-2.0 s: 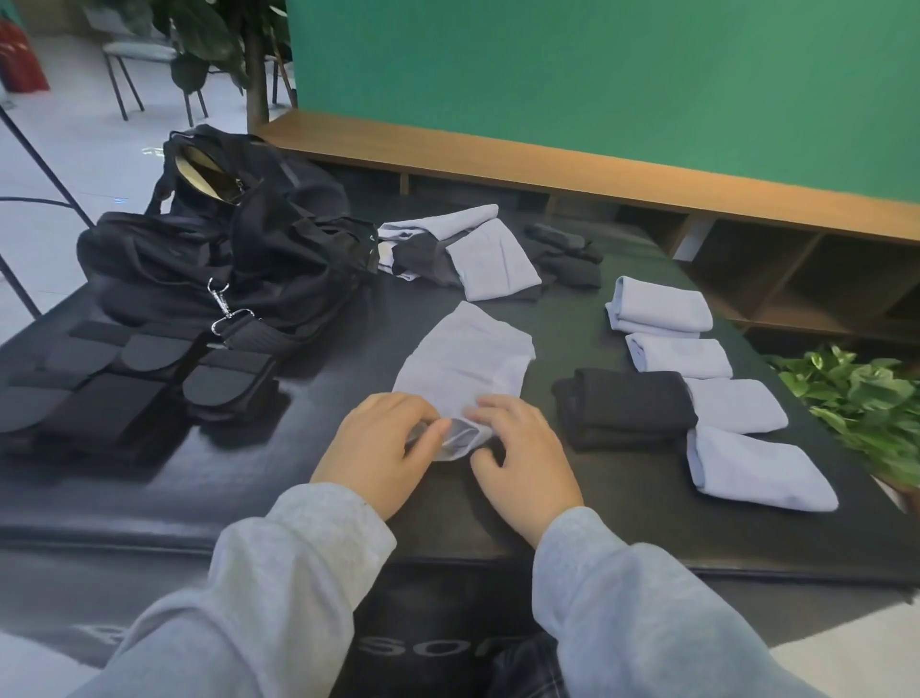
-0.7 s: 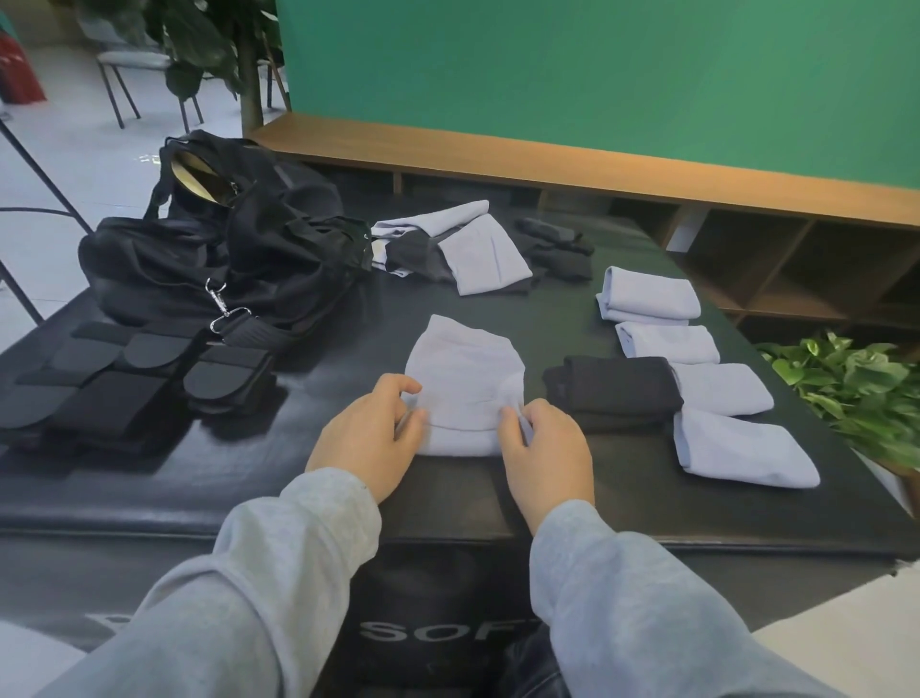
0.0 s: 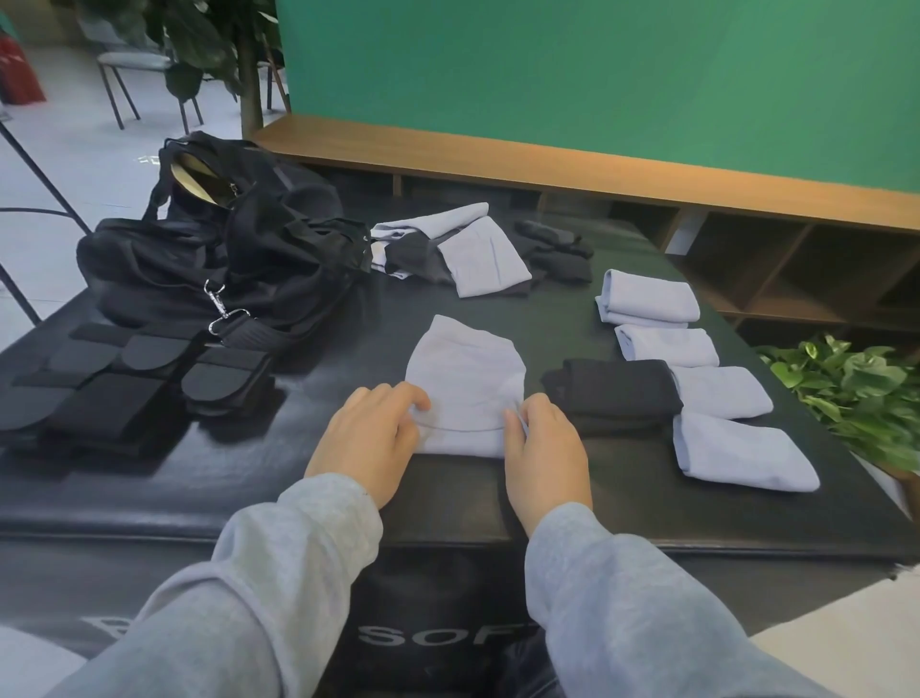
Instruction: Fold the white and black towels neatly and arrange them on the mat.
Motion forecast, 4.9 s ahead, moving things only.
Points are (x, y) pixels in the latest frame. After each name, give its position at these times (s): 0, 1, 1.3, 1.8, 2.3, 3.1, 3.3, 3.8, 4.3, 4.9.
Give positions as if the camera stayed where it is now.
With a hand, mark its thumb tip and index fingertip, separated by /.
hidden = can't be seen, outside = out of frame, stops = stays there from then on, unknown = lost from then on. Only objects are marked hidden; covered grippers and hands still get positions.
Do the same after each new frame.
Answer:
white towel: (464, 389) (462, 376) (457, 390) (458, 401) (457, 396) (456, 413) (456, 420) (493, 410) (640, 327) (696, 314)
left hand: (398, 408)/(422, 398) (411, 405)/(420, 399) (405, 389)/(399, 398) (416, 397)/(412, 391) (405, 422)/(426, 380) (410, 397)/(393, 355) (409, 410)/(395, 361) (482, 405)/(442, 375) (612, 289)/(605, 293) (650, 298)/(670, 300)
right hand: (512, 407)/(523, 432) (498, 417)/(502, 403) (498, 422)/(522, 389) (497, 414)/(508, 422) (494, 446)/(479, 400) (496, 417)/(519, 379) (487, 426)/(514, 379) (529, 429)/(549, 371) (680, 332)/(703, 298) (728, 325)/(724, 311)

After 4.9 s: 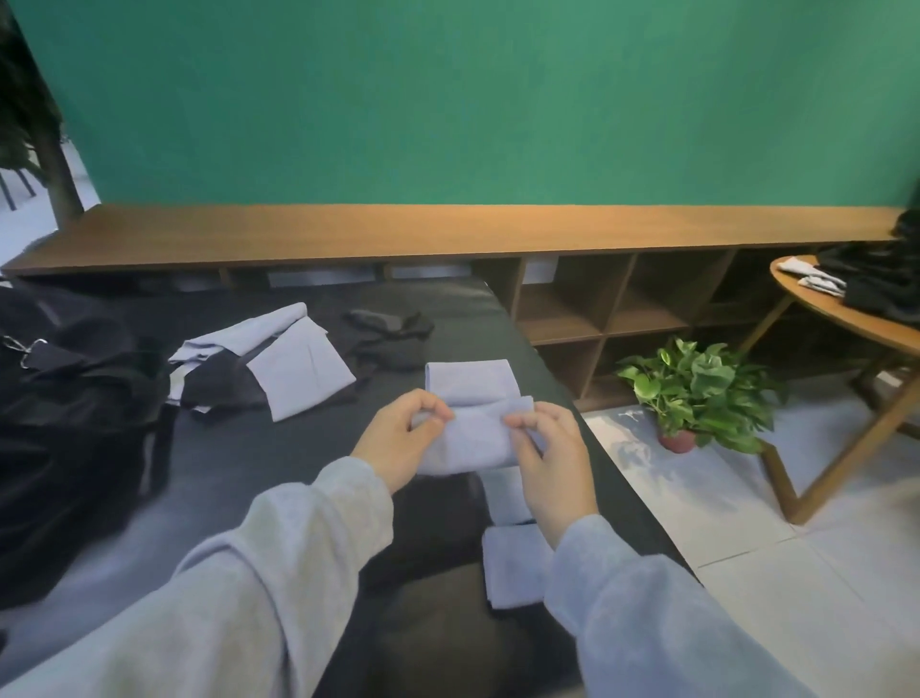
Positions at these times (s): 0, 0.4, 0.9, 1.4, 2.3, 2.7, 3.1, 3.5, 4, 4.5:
white towel: (300, 368) (300, 368) (300, 368) (300, 368) (300, 368) (300, 368) (300, 368) (299, 366) (292, 367) (243, 443)
left hand: (437, 418)/(451, 423) (460, 407)/(470, 403) (443, 429)/(457, 416) (304, 472)/(332, 466) (145, 630)/(151, 573) (141, 612)/(156, 569) (141, 610)/(151, 567) (142, 608)/(150, 566) (143, 610)/(157, 572) (157, 611)/(151, 562)
right hand: (513, 434)/(498, 430) (520, 415)/(507, 401) (508, 426)/(502, 410) (473, 457)/(452, 450) (259, 528)/(254, 519) (245, 474)/(269, 444) (247, 447)/(266, 418) (248, 437)/(269, 411) (238, 454)/(277, 412) (202, 570)/(230, 503)

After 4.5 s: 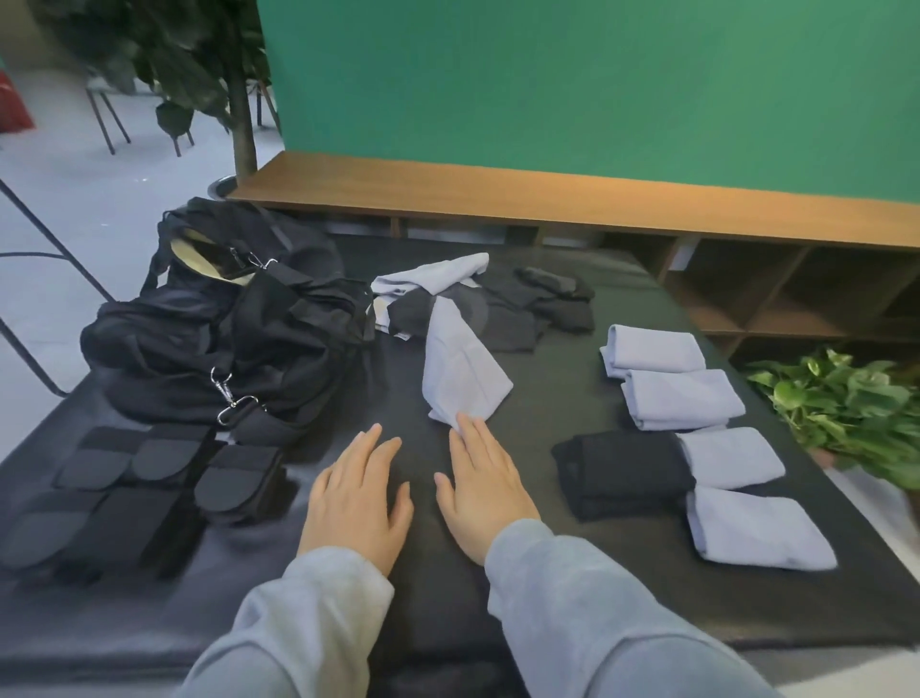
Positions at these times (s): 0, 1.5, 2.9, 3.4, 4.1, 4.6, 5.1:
white towel: (461, 367) (459, 450) (467, 473) (454, 467) (450, 477) (448, 470) (445, 466)
left hand: (405, 490)/(397, 450) (406, 482)/(410, 467) (444, 457)/(472, 424) (406, 470)/(428, 436) (457, 599)/(456, 508) (464, 576)/(450, 524) (424, 527)/(418, 531)
right hand: (439, 466)/(453, 416) (480, 470)/(494, 476) (476, 516)/(482, 528) (473, 514)/(477, 525) (483, 546)/(464, 506) (480, 547)/(465, 519) (479, 533)/(472, 523)

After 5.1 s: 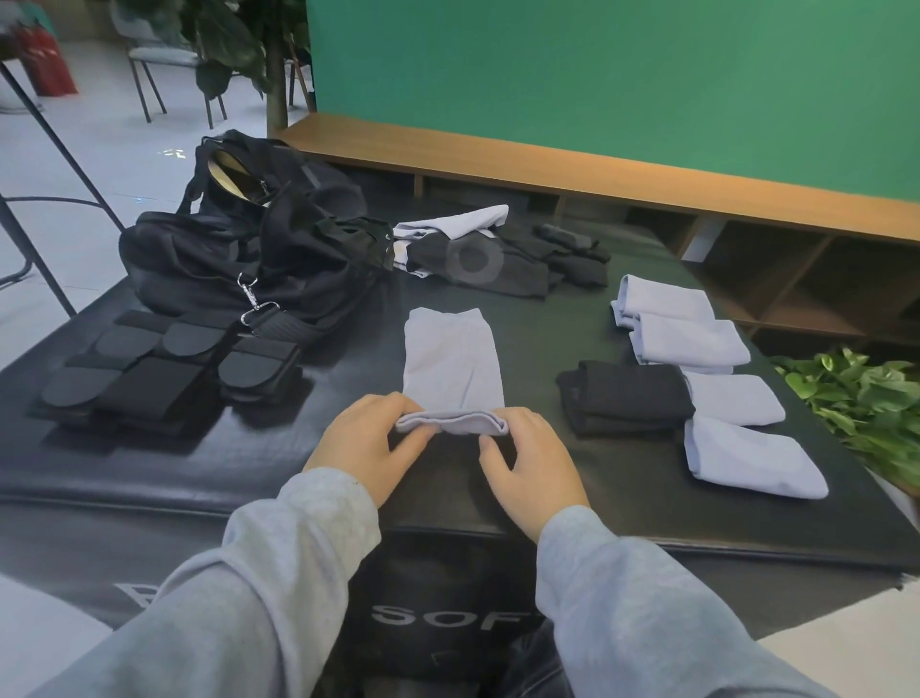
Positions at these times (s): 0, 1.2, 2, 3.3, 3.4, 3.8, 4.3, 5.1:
white towel: (453, 374) (465, 386) (464, 381) (459, 391) stops
left hand: (429, 421)/(424, 425) (434, 426)/(429, 409) (417, 414)/(430, 407) (405, 399)/(415, 382) (406, 399)/(415, 375) (401, 406)/(421, 394) (414, 402)/(424, 387) (437, 437)/(437, 394)
right hand: (482, 430)/(475, 424) (509, 430)/(492, 403) (475, 440)/(472, 401) (498, 414)/(497, 417) (498, 414)/(509, 404) (506, 413)/(510, 406) (497, 413)/(491, 399) (482, 440)/(486, 406)

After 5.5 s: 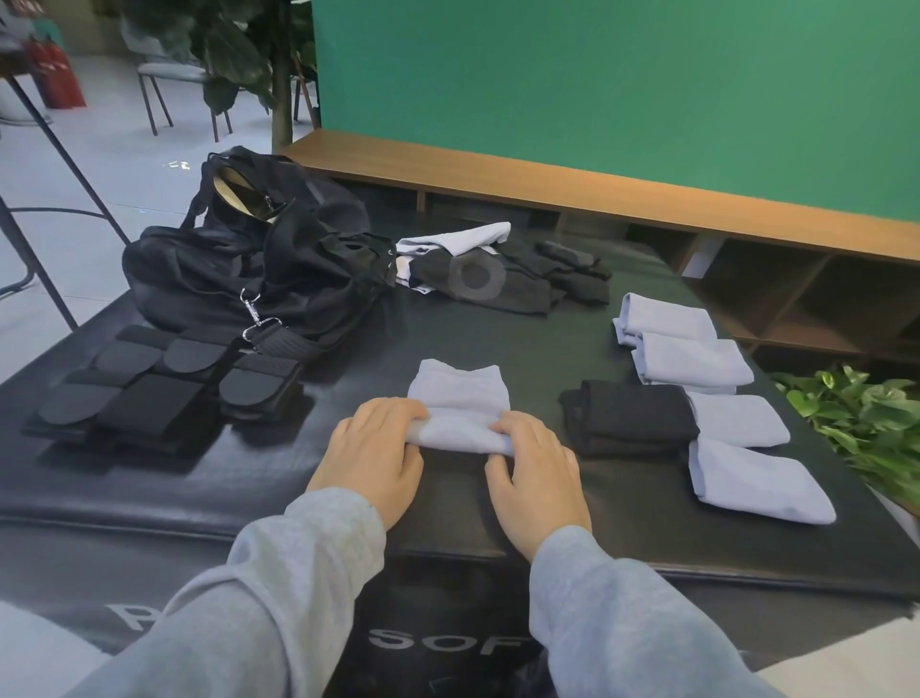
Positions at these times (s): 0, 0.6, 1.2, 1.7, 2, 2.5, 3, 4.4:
white towel: (460, 410) (461, 414) (460, 426) (459, 428) (458, 425) (457, 434) (456, 435) (509, 447)
left hand: (407, 434)/(429, 399) (410, 422)/(422, 410) (408, 415)/(413, 402) (410, 419)/(418, 391) (408, 423)/(417, 399) (402, 415)/(418, 401) (394, 415)/(395, 427) (452, 436)/(479, 405)
right hand: (499, 449)/(487, 420) (501, 439)/(502, 423) (501, 433)/(510, 393) (502, 429)/(502, 404) (502, 435)/(500, 413) (501, 440)/(500, 449) (502, 440)/(504, 457) (533, 463)/(543, 422)

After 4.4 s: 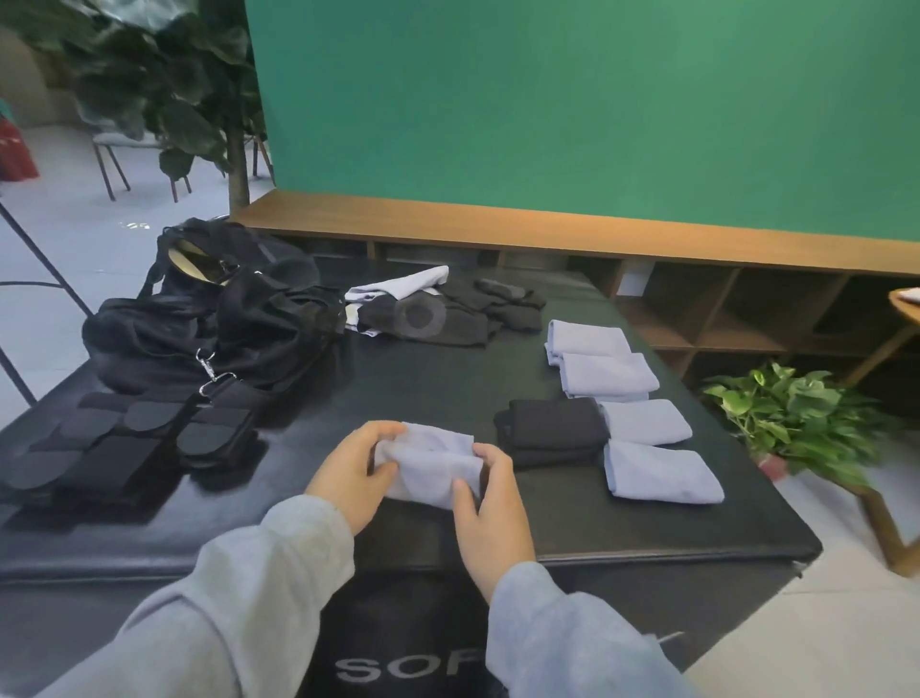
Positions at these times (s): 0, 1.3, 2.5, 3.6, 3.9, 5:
white towel: (428, 465) (646, 412) stops
white towel: (401, 284) (401, 284) (401, 284) (401, 284) (398, 284) (383, 391)
left hand: (390, 463)/(410, 433) (606, 390)/(615, 412) (349, 420)/(351, 430) (355, 415)/(348, 396) (358, 415)/(352, 398) (375, 478)/(369, 408)
right hand: (459, 478)/(466, 442) (679, 403)/(681, 409) (498, 373)/(485, 368) (379, 304)/(384, 291) (377, 307)/(391, 299) (389, 464)/(380, 425)

